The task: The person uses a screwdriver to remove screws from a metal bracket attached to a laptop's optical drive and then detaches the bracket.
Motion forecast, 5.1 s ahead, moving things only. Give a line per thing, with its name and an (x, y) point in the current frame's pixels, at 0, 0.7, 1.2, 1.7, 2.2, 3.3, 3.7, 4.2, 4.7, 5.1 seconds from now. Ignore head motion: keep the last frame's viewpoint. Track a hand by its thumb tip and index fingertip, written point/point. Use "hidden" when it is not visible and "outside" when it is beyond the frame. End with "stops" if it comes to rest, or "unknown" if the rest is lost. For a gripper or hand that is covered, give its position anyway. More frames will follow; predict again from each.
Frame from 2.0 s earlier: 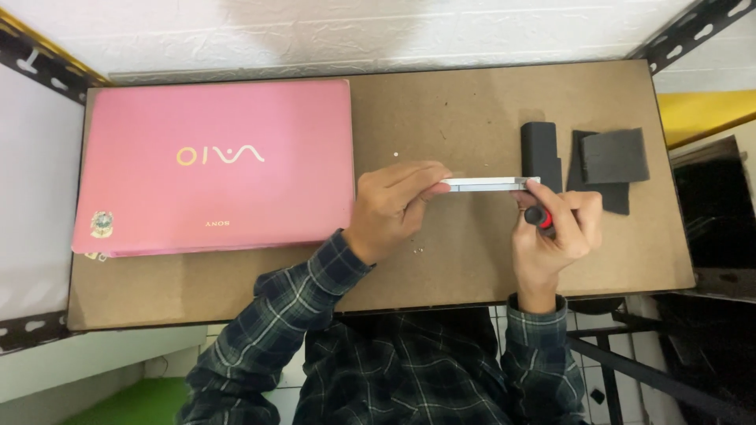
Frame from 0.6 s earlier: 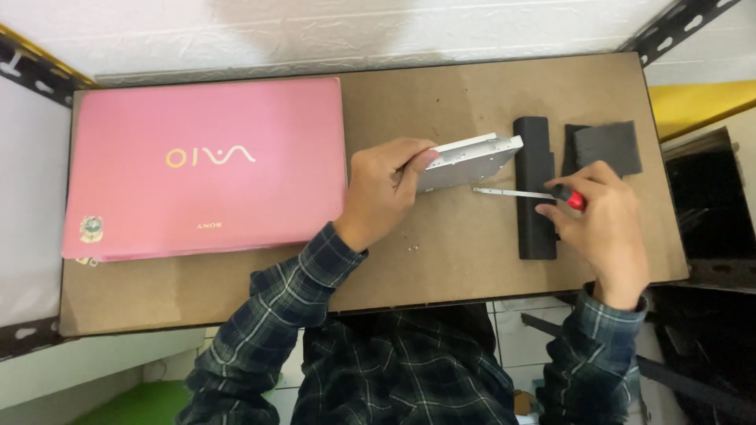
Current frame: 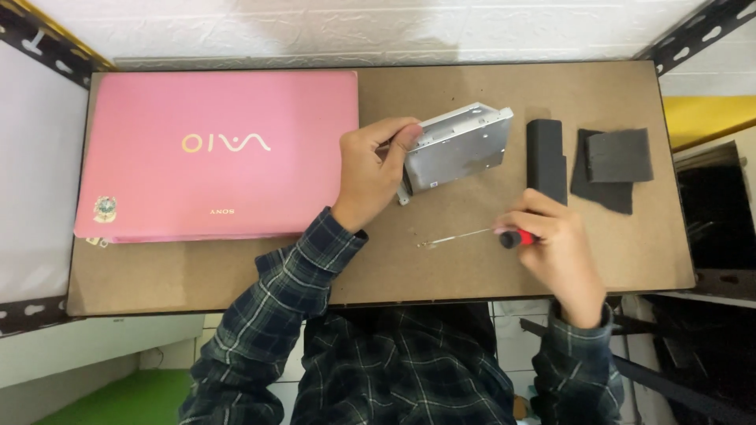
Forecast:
silver laptop optical drive: (456, 149) (454, 144) (451, 138) (481, 161) (474, 161) (470, 157) (467, 155) (496, 191) (527, 196) (539, 205)
red and black screwdriver: (517, 238) (497, 228) (489, 206) (550, 172) (543, 180) (541, 175) (539, 174) (613, 207) (658, 247) (657, 261)
long thin metal bracket: (458, 237) (446, 221) (436, 219) stops
left hand: (418, 125)/(425, 124) (411, 120)/(420, 115) (407, 116)/(417, 113) (465, 128)/(475, 130) (446, 148)/(454, 135) (429, 137)/(439, 127) (426, 131)/(436, 120) (438, 147)/(446, 134) (470, 192)/(476, 165) (474, 202)/(474, 179)
right hand: (518, 232)/(493, 233) (486, 220)/(481, 223) (479, 209)/(473, 191) (496, 178)/(517, 165) (496, 176)/(515, 165) (499, 168)/(512, 160) (498, 168)/(511, 159) (564, 197)/(557, 182) (596, 224)/(600, 196) (599, 233)/(606, 206)

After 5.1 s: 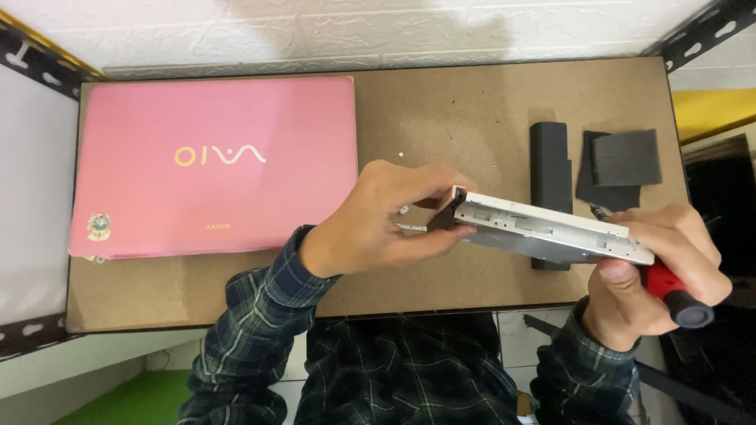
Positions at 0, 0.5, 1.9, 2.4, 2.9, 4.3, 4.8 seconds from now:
silver laptop optical drive: (543, 230) (521, 194) (514, 238) (509, 242) (511, 226) (491, 183) (491, 186)
red and black screwdriver: (669, 289) (600, 312) (630, 315) (628, 320) (590, 285) (543, 208) (540, 209)
left hand: (475, 230)/(475, 207) (461, 197)/(466, 120) (447, 197)/(468, 205) (450, 206)/(464, 209) (471, 231)/(478, 227) (478, 172)/(478, 178) (472, 175)/(475, 183)
right hand: (607, 258)/(614, 227) (594, 265)/(578, 254) (575, 249)/(585, 237) (577, 295)/(584, 246) (553, 227)/(551, 220) (499, 182)/(503, 178) (499, 184)/(501, 177)

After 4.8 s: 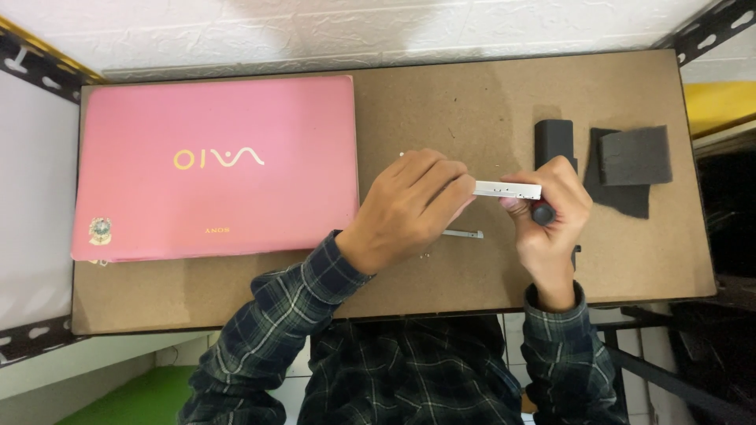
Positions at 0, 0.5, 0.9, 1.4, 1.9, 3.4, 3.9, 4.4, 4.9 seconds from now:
silver laptop optical drive: (490, 190) (478, 165) (497, 171) (513, 223) (506, 234) (537, 185) (540, 185) (545, 191) (552, 204)
red and black screwdriver: (542, 214) (589, 209) (589, 223) (596, 281) (585, 308) (605, 279) (599, 273) (601, 278) (608, 320)
left hand: (470, 180)/(473, 189) (437, 163)/(438, 138) (435, 183)/(444, 154) (449, 205)/(456, 184) (429, 188)/(454, 189) (432, 224)/(431, 109) (428, 244)/(438, 120) (429, 244)/(436, 131) (423, 244)/(428, 117)
right hand: (499, 188)/(501, 180) (543, 178)/(567, 151) (541, 194)/(564, 224) (543, 241)/(549, 207) (558, 249)/(551, 225) (546, 258)/(558, 264) (546, 251)/(556, 259) (537, 258)/(560, 266) (556, 293)/(570, 286)

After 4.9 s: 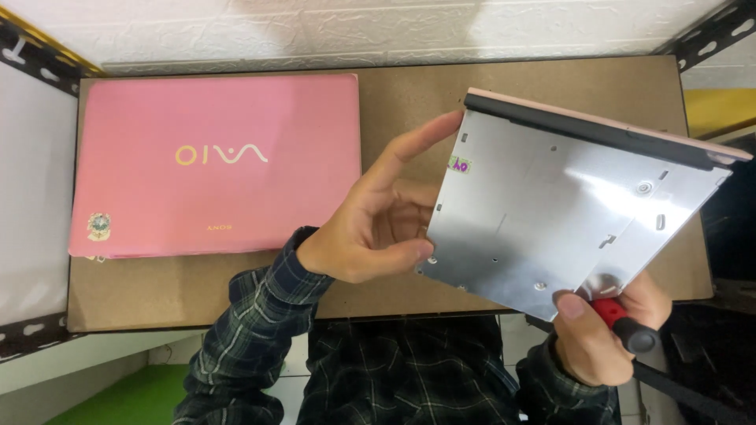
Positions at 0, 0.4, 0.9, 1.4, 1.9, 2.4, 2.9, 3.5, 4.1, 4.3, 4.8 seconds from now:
silver laptop optical drive: (567, 207) (566, 211) (562, 224) (560, 216) (557, 219) (547, 206) (571, 221) (573, 233) (568, 234) (561, 234) (552, 184)
red and black screwdriver: (619, 322) (624, 328) (625, 330) (602, 289) (592, 282) (606, 309) (632, 361) (613, 381) (577, 385) (567, 386) (605, 288)
left hand: (438, 244)/(446, 117) (438, 250)/(450, 116) (429, 296)/(450, 139) (443, 303)/(461, 172) (446, 304)/(466, 180) (437, 272)/(449, 126) (429, 263)/(449, 124) (429, 252)/(451, 126) (431, 232)/(447, 133) (430, 230)/(445, 131) (435, 222)/(453, 118)
right hand: (567, 295)/(580, 288) (573, 297)/(578, 292) (574, 313)/(594, 318) (547, 284)/(557, 277) (542, 279)/(546, 279) (568, 314)/(572, 305) (579, 337)/(593, 338) (557, 343)/(566, 325) (529, 345)/(556, 333) (515, 344)/(534, 345) (551, 278)/(567, 230)

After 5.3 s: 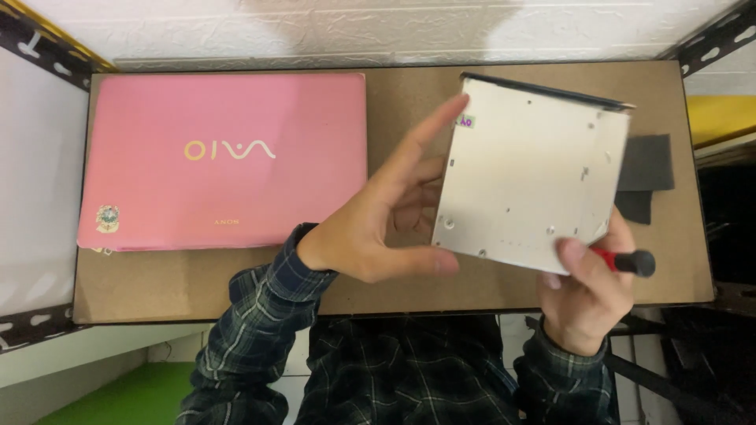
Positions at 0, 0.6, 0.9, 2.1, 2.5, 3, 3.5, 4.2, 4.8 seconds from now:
silver laptop optical drive: (532, 174) (523, 177) (512, 182) (491, 172) (477, 153) (497, 165) (489, 164) (489, 164) (512, 153)
red and black screwdriver: (617, 261) (567, 245) (561, 246) (531, 224) (598, 202) (556, 178) (548, 176) (544, 171) (608, 187)
left hand: (466, 262)/(455, 97) (466, 228)/(480, 175) (477, 251)/(479, 184) (471, 212)/(481, 181) (450, 173)/(459, 149) (478, 176)/(480, 132) (473, 157)/(455, 130) (466, 157)/(454, 125) (485, 170)/(496, 151)
right hand: (569, 246)/(559, 213) (585, 211)/(552, 167) (581, 204)/(543, 171) (535, 186)/(517, 170) (529, 190)/(568, 151) (508, 165)/(538, 168) (510, 162)/(537, 163) (507, 160)/(539, 158) (552, 157)/(595, 135)

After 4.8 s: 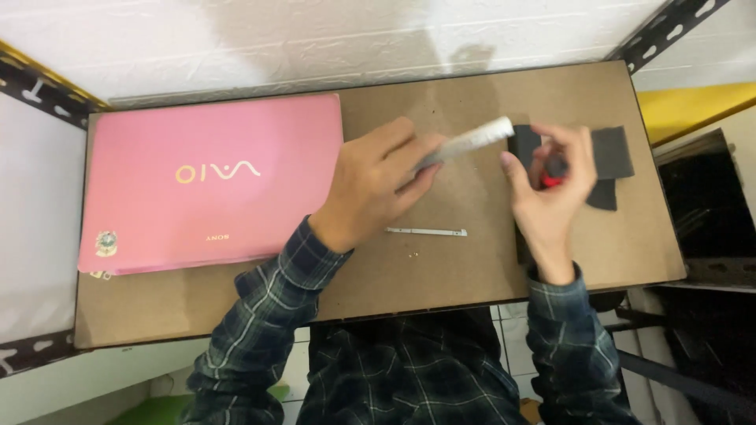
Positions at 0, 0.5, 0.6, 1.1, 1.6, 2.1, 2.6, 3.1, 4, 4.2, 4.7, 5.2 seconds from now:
silver laptop optical drive: (458, 145) (518, 135) (519, 114) (492, 129) (482, 126) (484, 130) (498, 111) (525, 53) (453, 58) (471, 64) (470, 63) (450, 17)
red and black screwdriver: (554, 170) (673, 138) (689, 105) (646, 126) (627, 131) (651, 143) (662, 86) (643, 83) (609, 78) (630, 98) (623, 112) (598, 89)
left hand: (438, 162)/(444, 144) (475, 169)/(473, 112) (442, 174)/(442, 64) (401, 144)/(409, 123) (399, 138)/(408, 120) (377, 110)/(386, 104) (376, 124)/(373, 78) (409, 123)/(414, 66) (348, 60)/(371, 90) (398, 95)/(390, 90) (393, 112)/(394, 109) (359, 81)/outside
right hand: (503, 149)/(536, 126) (535, 134)/(560, 110) (547, 96)/(570, 80) (565, 137)/(510, 116) (549, 136)/(504, 114) (546, 173)/(512, 135) (551, 162)/(538, 104) (602, 66)/(622, 3) (535, 31)/(499, 49) (528, 49)/(517, 57) (503, 158)/(511, 64) (514, 31)/outside

